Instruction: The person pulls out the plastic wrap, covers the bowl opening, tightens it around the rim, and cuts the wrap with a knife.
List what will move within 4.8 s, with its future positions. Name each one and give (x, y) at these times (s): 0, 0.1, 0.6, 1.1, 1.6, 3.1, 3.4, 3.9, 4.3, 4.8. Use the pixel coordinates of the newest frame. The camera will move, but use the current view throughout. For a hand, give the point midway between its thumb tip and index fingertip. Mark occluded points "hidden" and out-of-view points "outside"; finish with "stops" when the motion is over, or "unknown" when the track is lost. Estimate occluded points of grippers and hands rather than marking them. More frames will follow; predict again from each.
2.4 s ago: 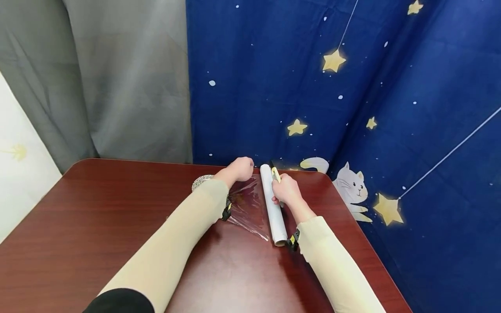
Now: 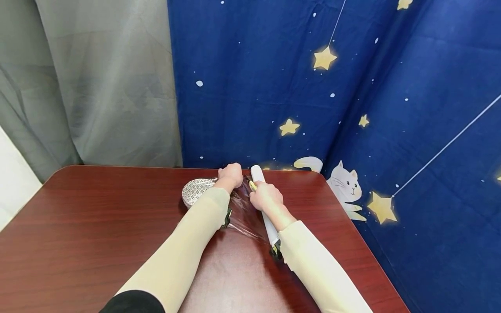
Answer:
yellow and white utility knife: (253, 186) (253, 187) (250, 188) (250, 187) (250, 187) (250, 187) (249, 189) (247, 187) (251, 191) (256, 200)
right hand: (249, 190) (249, 192) (247, 198) (248, 198) (248, 200) (248, 195) (248, 198) (246, 197) (250, 200) (258, 209)

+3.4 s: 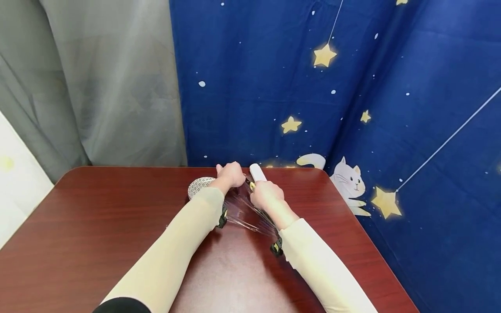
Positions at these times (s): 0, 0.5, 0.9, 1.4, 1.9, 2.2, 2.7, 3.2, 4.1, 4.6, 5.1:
yellow and white utility knife: (252, 186) (250, 184) (254, 189) (260, 197) (264, 204) (268, 211) (277, 228) (283, 240) (291, 230) (288, 231) (297, 247)
clear plastic wrap sheet: (243, 209) (242, 211) (242, 208) (242, 207) (241, 206) (241, 205) (241, 205) (238, 204) (237, 201) stops
left hand: (236, 180) (239, 181) (233, 179) (231, 178) (227, 175) (226, 172) (226, 169) (226, 167) (224, 158) stops
right hand: (252, 195) (249, 195) (254, 198) (261, 206) (266, 214) (270, 221) (283, 238) (290, 251) (286, 241) (284, 239) (295, 252)

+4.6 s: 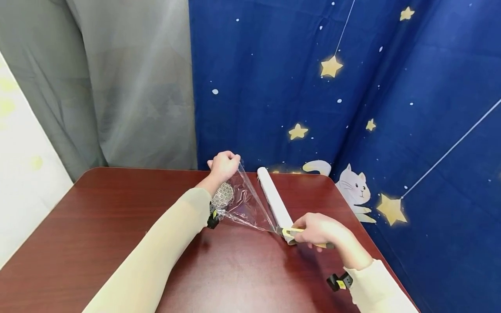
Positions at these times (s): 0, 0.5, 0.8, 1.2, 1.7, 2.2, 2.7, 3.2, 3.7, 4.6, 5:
yellow and white utility knife: (294, 232) (304, 248) (303, 240) (298, 220) (288, 210) (286, 198) (286, 173) (292, 169) (293, 173) (294, 176) (306, 180)
left hand: (233, 160) (235, 158) (237, 158) (222, 161) (202, 174) (205, 198) stops
right hand: (291, 240) (302, 253) (300, 248) (296, 229) (285, 217) (279, 200) (278, 177) (286, 174) (286, 177) (289, 177) (302, 181)

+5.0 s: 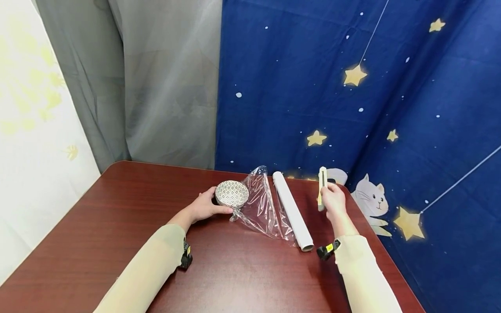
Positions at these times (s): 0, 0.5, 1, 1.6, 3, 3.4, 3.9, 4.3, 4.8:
yellow and white utility knife: (323, 187) (323, 202) (318, 213) (325, 207) stops
clear plastic wrap sheet: (259, 205) (259, 205) (259, 205) (252, 219) (253, 225) (251, 216) (248, 215) (245, 209) (242, 208)
right hand: (318, 187) (319, 206) (318, 190) (237, 188) (235, 210) (246, 216) (246, 213) (247, 204) (244, 205)

